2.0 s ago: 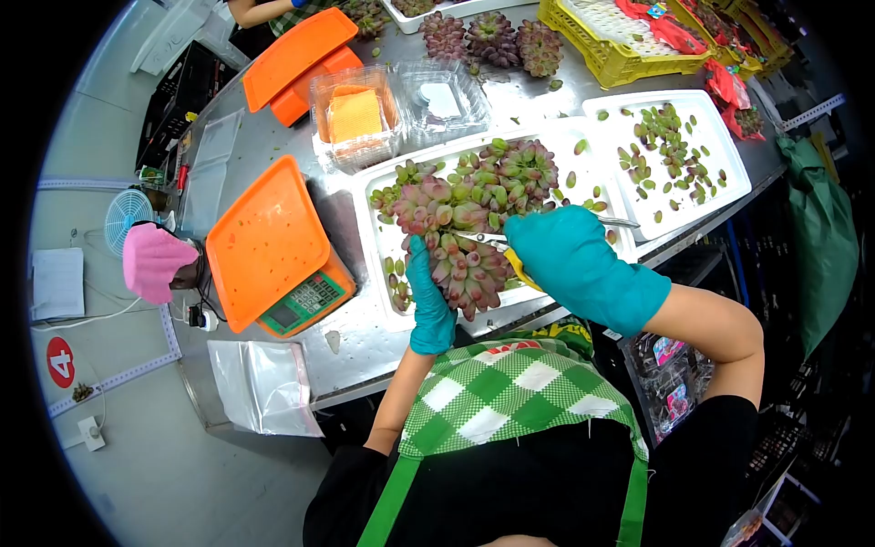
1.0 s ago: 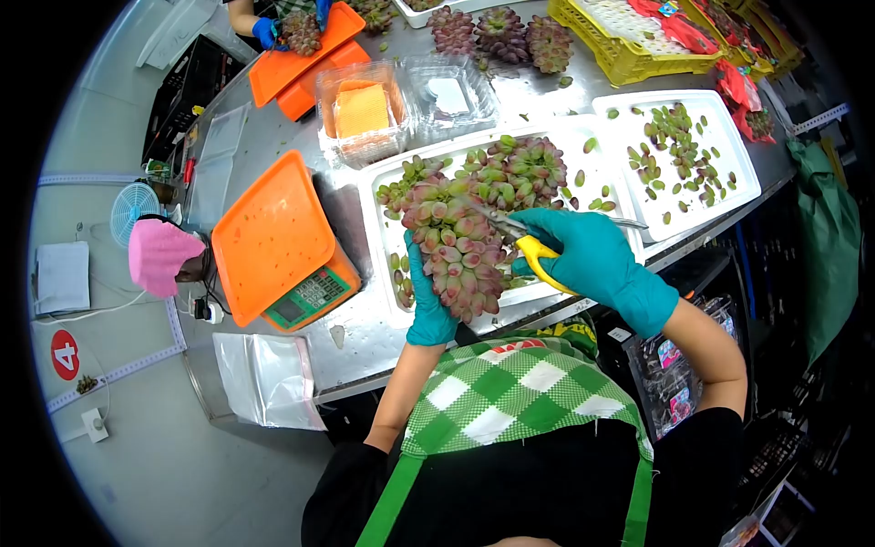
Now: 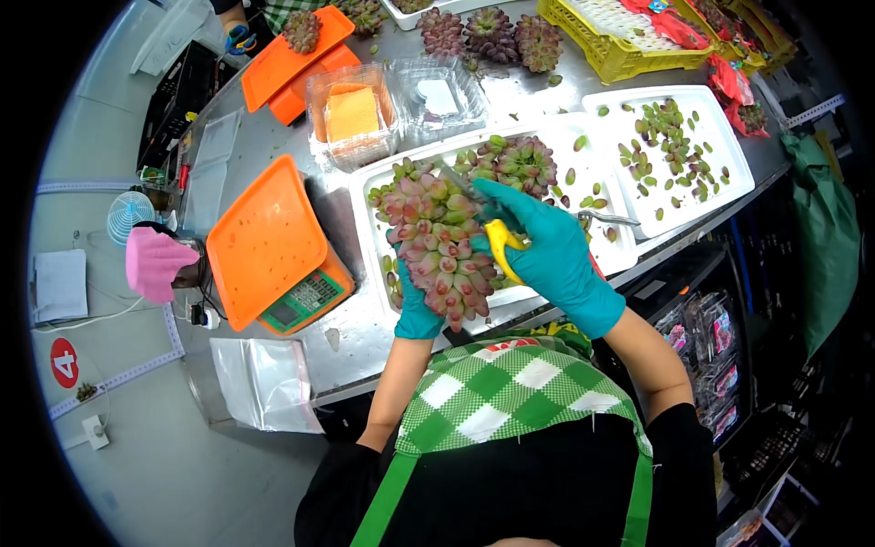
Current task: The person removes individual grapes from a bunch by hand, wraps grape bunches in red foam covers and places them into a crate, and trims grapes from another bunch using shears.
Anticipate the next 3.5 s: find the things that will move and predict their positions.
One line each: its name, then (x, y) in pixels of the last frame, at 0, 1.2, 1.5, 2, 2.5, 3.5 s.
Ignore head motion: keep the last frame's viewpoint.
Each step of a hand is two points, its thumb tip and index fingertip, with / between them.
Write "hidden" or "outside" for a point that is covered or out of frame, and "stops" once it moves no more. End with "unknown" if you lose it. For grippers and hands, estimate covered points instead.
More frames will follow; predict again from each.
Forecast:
yellow-handled scissors: (492, 223) (514, 236) (513, 234) (512, 253) (478, 249) (506, 253)
right hand: (482, 239)/(486, 189) (543, 224)/(507, 193) (534, 226)/(531, 218) (524, 257)/(497, 218) (475, 262)/(459, 223) (557, 230)/(546, 212)

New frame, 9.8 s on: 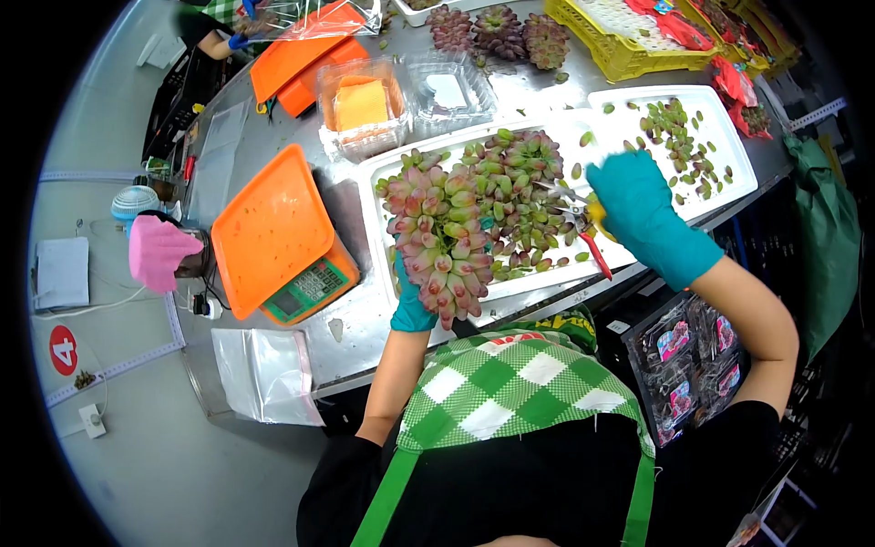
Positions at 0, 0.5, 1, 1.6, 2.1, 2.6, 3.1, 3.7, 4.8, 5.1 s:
yellow-handled scissors: (585, 204) (534, 263) (485, 244) (479, 258) (524, 243) (524, 256) (521, 258) (523, 222) (513, 170) (506, 192)
right hand: (593, 200)/(583, 174) (549, 272)/(528, 237) (485, 256)/(476, 213) (487, 264)/(479, 229) (540, 241)/(518, 203) (561, 255)/(551, 241) (550, 255)/(547, 253) (500, 249)/(507, 192) (493, 200)/(508, 140) (493, 222)/(497, 166)

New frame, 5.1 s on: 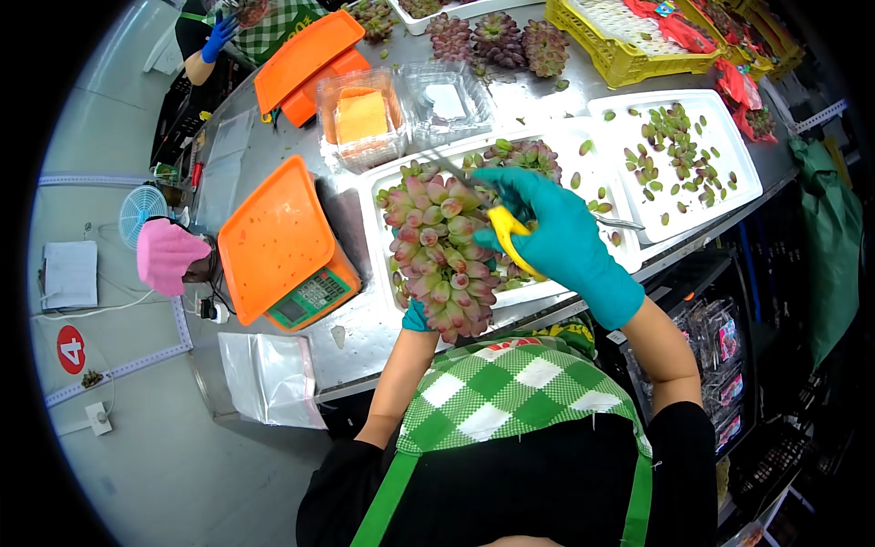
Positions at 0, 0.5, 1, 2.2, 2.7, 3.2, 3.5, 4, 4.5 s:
large pink-green succulent cluster: hidden hidden hidden hidden hidden (463, 243) (473, 235) (488, 223) (439, 245)
yellow-handled scissors: (492, 209) (523, 271) (510, 268) (503, 267) (542, 214) (508, 199) (533, 213) (540, 206) (497, 213)
right hand: (479, 239)/(483, 184) (542, 277)/(529, 243) (540, 275)/(529, 243) (528, 268)/(508, 233) (525, 235)/(528, 198) (497, 221)/(507, 172) (512, 235)/(531, 182) (526, 211)/(510, 195) (491, 236)/(496, 183)

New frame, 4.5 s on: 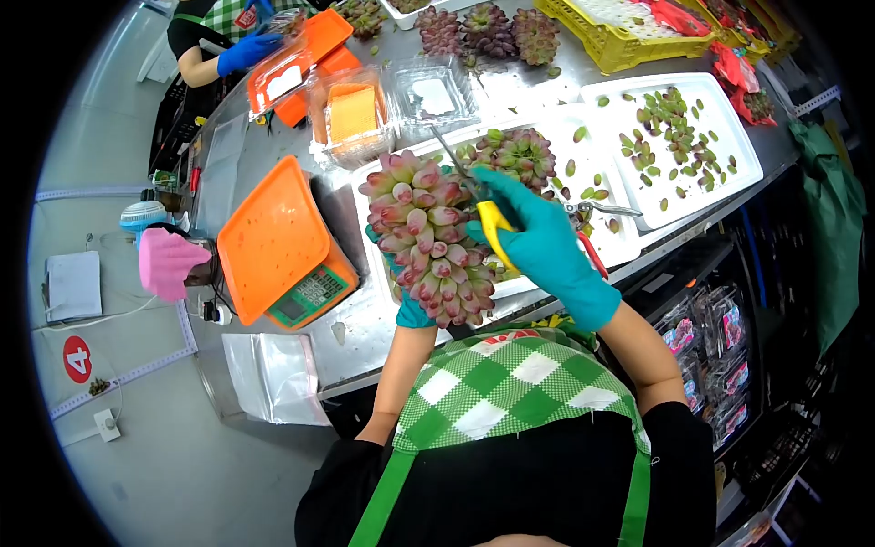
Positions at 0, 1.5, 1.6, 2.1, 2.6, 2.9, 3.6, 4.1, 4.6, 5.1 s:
large pink-green succulent cluster: (429, 238) (451, 233) (450, 233) (446, 235) (454, 209) (455, 204) (446, 188) (444, 193) (409, 188) (417, 192)
yellow-handled scissors: (483, 202) (501, 225) (506, 226) (517, 219) (499, 192) (506, 179) (486, 237) (502, 207) (525, 244) (518, 248)
right hand: (477, 226)/(481, 172) (556, 224)/(547, 214) (556, 230)/(546, 215) (541, 231)/(520, 192) (480, 209)/(488, 177) (492, 198)/(498, 163) (493, 248)/(486, 186) (495, 232)/(496, 178) (536, 254)/(525, 210) (530, 266)/(516, 221)

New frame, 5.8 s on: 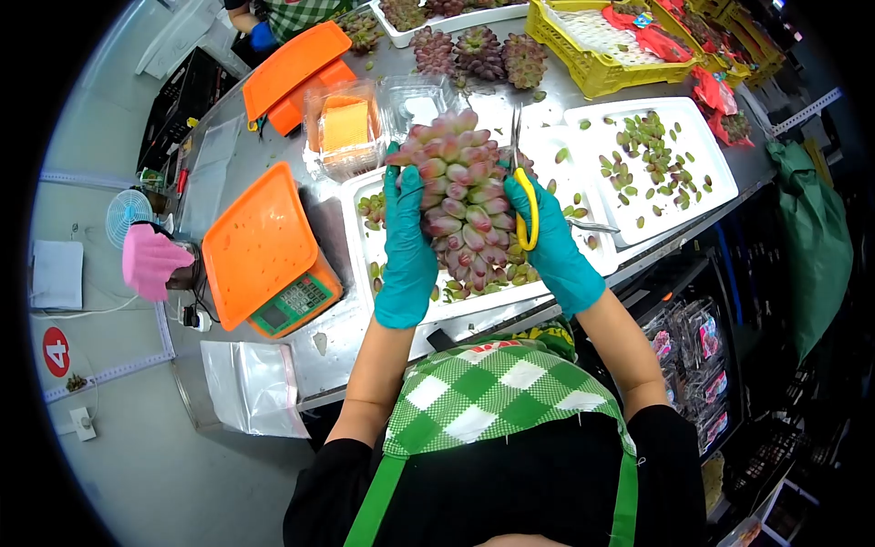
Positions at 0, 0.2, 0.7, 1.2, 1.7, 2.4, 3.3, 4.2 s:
large pink-green succulent cluster: (461, 198) (477, 196) (435, 221) (439, 227) (452, 236) (487, 227) (421, 212) (435, 227)
yellow-handled scissors: (518, 175) (538, 199) (490, 186) (491, 211) (491, 189) (540, 224) (443, 239) (491, 216)
left hand: (407, 174)/(413, 151) (399, 178)/(402, 149) (388, 209)/(427, 172) (391, 215)/(431, 179) (409, 235)/(447, 207) (428, 209)/(435, 180) (421, 235)/(441, 206) (416, 237)/(432, 205)
right hand: (505, 188)/(498, 170) (524, 186)/(497, 173) (478, 203)/(476, 174) (472, 237)/(489, 169) (476, 216)/(498, 152) (527, 211)/(502, 201) (449, 243)/(408, 170) (504, 241)/(486, 170)

